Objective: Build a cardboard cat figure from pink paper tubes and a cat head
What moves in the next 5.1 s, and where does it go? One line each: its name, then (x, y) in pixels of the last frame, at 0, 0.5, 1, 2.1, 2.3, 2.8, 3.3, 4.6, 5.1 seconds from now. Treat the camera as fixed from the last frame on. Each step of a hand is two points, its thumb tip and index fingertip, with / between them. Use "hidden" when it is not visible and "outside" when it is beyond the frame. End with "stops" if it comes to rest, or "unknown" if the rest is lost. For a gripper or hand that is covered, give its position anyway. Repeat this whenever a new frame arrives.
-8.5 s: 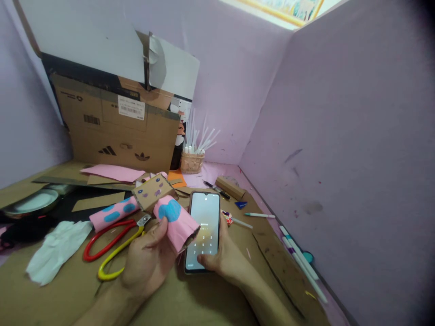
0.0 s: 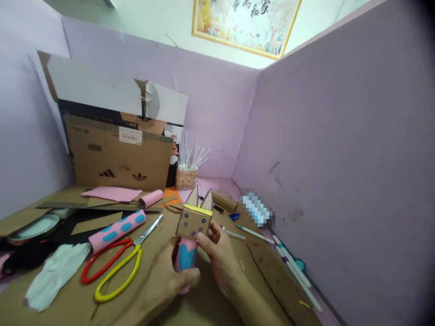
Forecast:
cardboard cat head on pink tube: (191, 235) (189, 240) (193, 249) (179, 258) (174, 252) (171, 245) (181, 242) stops
left hand: (198, 268)/(194, 238) (197, 269)/(194, 249) unknown
right hand: (197, 235)/(200, 220) (189, 250)/(190, 225) (197, 241)/(191, 222) (163, 299)/(169, 279) (167, 296)/(166, 276) (224, 250)/(225, 248) (216, 266)/(222, 258) unknown

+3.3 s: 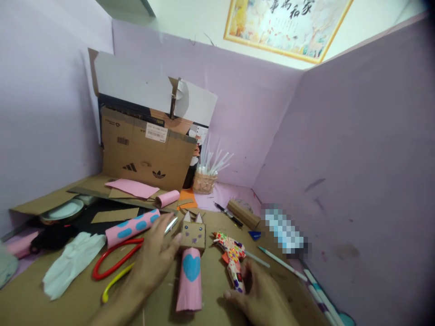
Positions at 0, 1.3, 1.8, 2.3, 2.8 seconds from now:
cardboard cat head on pink tube: (192, 256) (192, 256) (192, 256) (194, 253) (206, 250)
left hand: (177, 229)/(174, 214) (126, 274)/(141, 257) (119, 242)/(123, 230) unknown

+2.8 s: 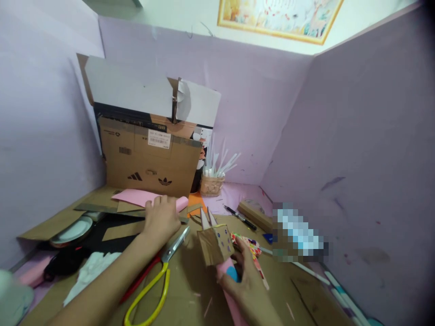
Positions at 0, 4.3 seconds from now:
cardboard cat head on pink tube: (222, 259) (242, 264)
left hand: (174, 211)/(174, 204) (164, 269)/(156, 234)
right hand: (223, 270)/(234, 236) (256, 288)/(245, 250)

